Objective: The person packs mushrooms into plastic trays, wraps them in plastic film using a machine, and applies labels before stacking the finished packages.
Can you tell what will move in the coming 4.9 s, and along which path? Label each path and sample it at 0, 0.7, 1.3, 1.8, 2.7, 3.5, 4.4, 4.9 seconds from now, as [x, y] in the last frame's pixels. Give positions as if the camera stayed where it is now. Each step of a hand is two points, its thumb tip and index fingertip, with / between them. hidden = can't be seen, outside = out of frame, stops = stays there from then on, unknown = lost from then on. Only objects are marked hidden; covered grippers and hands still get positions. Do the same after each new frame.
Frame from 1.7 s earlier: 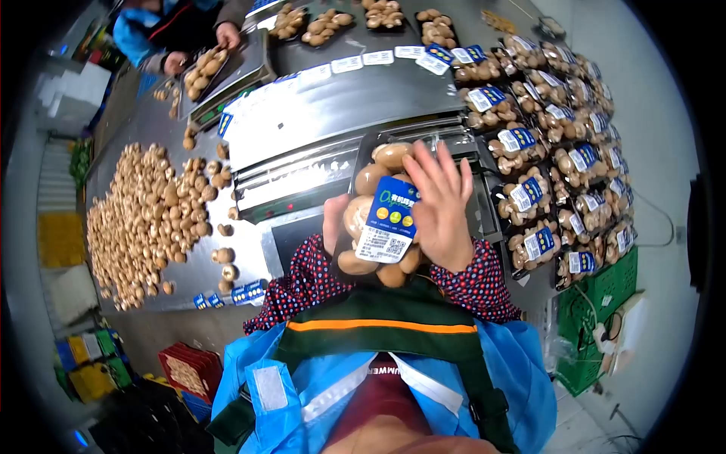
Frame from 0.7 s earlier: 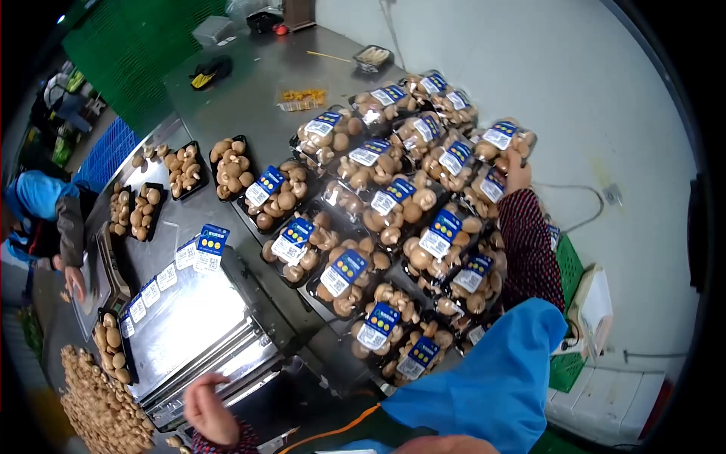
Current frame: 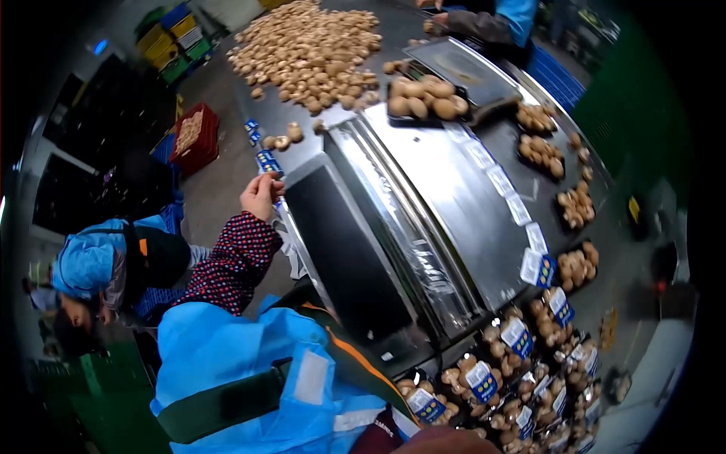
black tray of mushrooms: [428, 100] [451, 135] [459, 191] [459, 191] [456, 195] [353, 258] [293, 245] [330, 155]
clear plastic wrapping film: [408, 233] [408, 233] [405, 236] [407, 233] [463, 201] [356, 252] [411, 237] [411, 237]
left hand: [273, 172]/[280, 170] [416, 135]/[446, 108] [361, 138]/[370, 121] [369, 159]/[356, 150] [457, 134]/[462, 147] [330, 191]/[327, 201] [275, 172]/[309, 233] [319, 152]/[351, 154]
right hand: [576, 447]/[581, 450] [467, 375]/[477, 369] [455, 296]/[460, 302] [435, 269]/[440, 288] [504, 193]/[496, 194] [380, 303]/[365, 305] [302, 281]/[323, 261] [552, 283]/[553, 284]

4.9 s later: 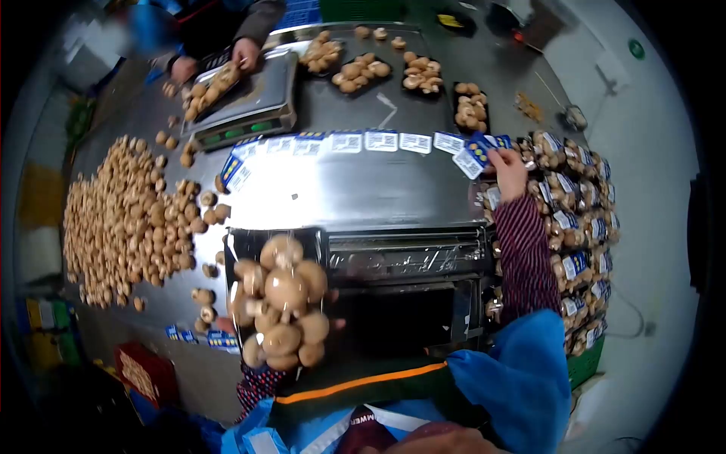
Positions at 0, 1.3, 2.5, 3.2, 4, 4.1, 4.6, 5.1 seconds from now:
black tray of mushrooms: [279, 301] [556, 274] hidden hidden hidden hidden hidden hidden
black tray of mushrooms: [212, 91] [212, 91] [212, 91] [346, 182] [361, 192] [361, 192] [361, 192] [362, 213]
blue and white label: [473, 155] [578, 275] hidden hidden hidden hidden hidden hidden
clear plastic wrapping film: [397, 261] [397, 261] [397, 261] [397, 261] [352, 274] [346, 297] [358, 173] [360, 216]
left hand: [290, 324]/[306, 290] [517, 319]/[522, 289] [212, 250]/[202, 237] [305, 230]/[294, 162] [286, 267]/[277, 272] [259, 289]/[251, 303] [311, 141]/[317, 135] [294, 185]/[316, 208]
right hand: [493, 156]/[492, 154] [565, 312]/[565, 295] [554, 168]/[548, 157] [318, 183]/[323, 154] [433, 260]/[441, 264] [452, 284]/[458, 293] [395, 133]/[387, 135] [414, 197]/[407, 190]

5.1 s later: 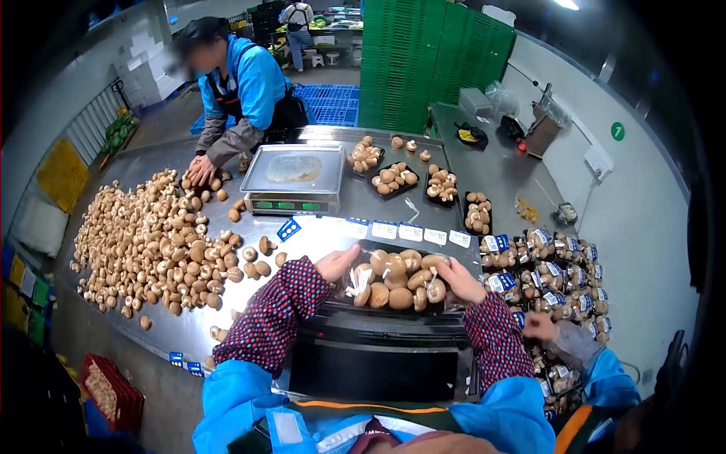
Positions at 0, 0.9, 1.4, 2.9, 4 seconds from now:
black tray of mushrooms: [397, 279] [354, 407] [361, 426] [339, 345] [612, 334]
blue and white label: hidden hidden hidden [340, 346] [614, 326]
clear plastic wrapping film: [397, 279] [355, 406] [387, 327] stops
left hand: [355, 248]/[364, 270] [283, 372]/[291, 385] [313, 396]/[334, 394] [305, 342]/[347, 331] [410, 283]/[407, 270]
right hand: [438, 264]/[432, 263] [443, 401]/[437, 408] [402, 434]/[397, 425] [364, 331]/[386, 300] [612, 338]/[613, 352]

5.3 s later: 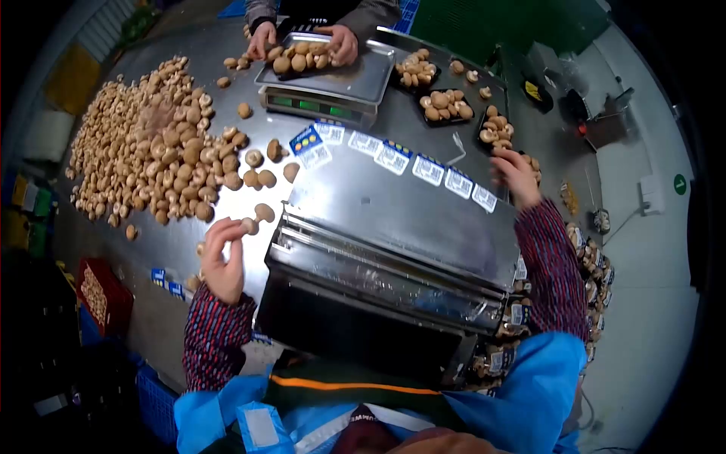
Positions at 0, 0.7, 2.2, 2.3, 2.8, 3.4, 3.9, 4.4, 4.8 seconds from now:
black tray of mushrooms: [445, 107] [444, 107] [428, 123] [428, 124] [444, 129] [432, 226] stops
clear plastic wrapping film: [386, 284] [386, 284] [386, 284] [386, 284] [386, 284] [386, 284] [386, 284] [399, 275] [388, 301]
left hand: [238, 238]/[241, 233] [199, 257]/[203, 254] [415, 119]/[409, 99] [414, 118]/[408, 98] [409, 127]/[419, 100] [386, 236]/[405, 195] [389, 237]/[401, 198] [325, 262]/[313, 249] [311, 286]/[296, 298]
right hand: [499, 161]/[495, 157] [449, 117]/[448, 123] [457, 137]/[455, 136] [455, 137]/[454, 133] [487, 152]/[487, 147] [446, 280]/[462, 253] [453, 255]/[468, 234] [484, 304]/[494, 307] [482, 340]/[481, 350]

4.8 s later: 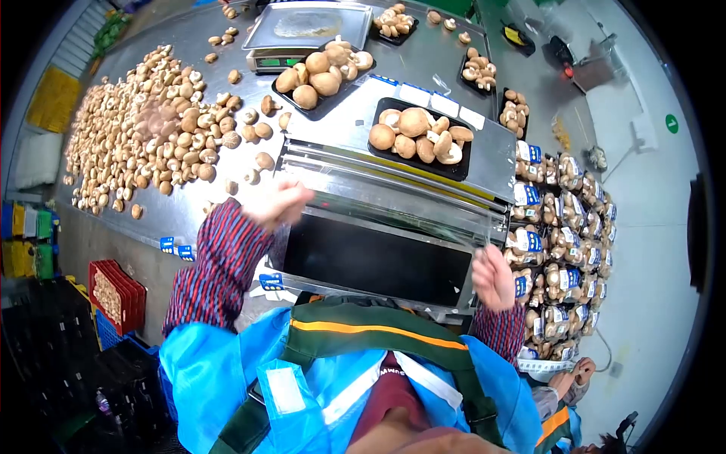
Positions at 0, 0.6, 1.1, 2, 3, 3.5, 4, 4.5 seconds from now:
black tray of mushrooms: [420, 137] [420, 137] [427, 197] [361, 317] [312, 178] [286, 178] [309, 167] [307, 178]
clear plastic wrapping film: [391, 221] [419, 131] [426, 194] [365, 319] [423, 213] stops
left hand: [313, 194]/[300, 208] [395, 92]/[398, 95] [382, 131]/[391, 154] [326, 297]/[337, 307] [287, 158]/[333, 158] [268, 166]/[313, 160] [281, 149]/[328, 146] [291, 178]/[348, 179]
right hand: [490, 246]/[491, 257] [454, 113]/[445, 112] [498, 206]/[488, 185] [415, 326]/[416, 324] [468, 95]/[466, 108] [453, 97]/[452, 115] [455, 82]/[451, 105] [442, 72]/[441, 97]

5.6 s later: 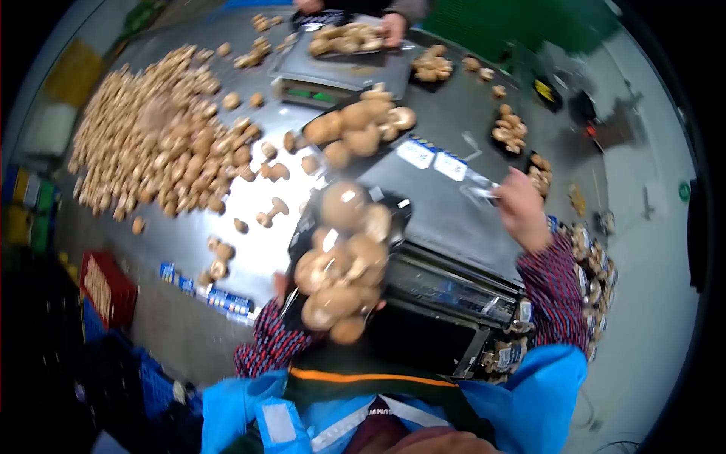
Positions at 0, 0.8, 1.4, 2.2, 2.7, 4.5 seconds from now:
black tray of mushrooms: [344, 261] [374, 317] [532, 360] [574, 355] [606, 347] hidden
black tray of mushrooms: [357, 127] [357, 127] [357, 127] [429, 171] [487, 220] [487, 273]
blue and white label: [482, 187] [386, 315] [522, 373] [569, 360] [605, 356] hidden
left hand: [278, 253]/[348, 251] [325, 308]/[388, 300] [494, 329]/[517, 291] [435, 167]/[432, 137] [471, 218]/[489, 180] [373, 196]/[385, 243]
right hand: [505, 197]/[502, 193] [377, 421]/[377, 401] [545, 374]/[540, 346] [585, 369]/[583, 359] [614, 355]/[611, 343] [601, 305]/[603, 308]

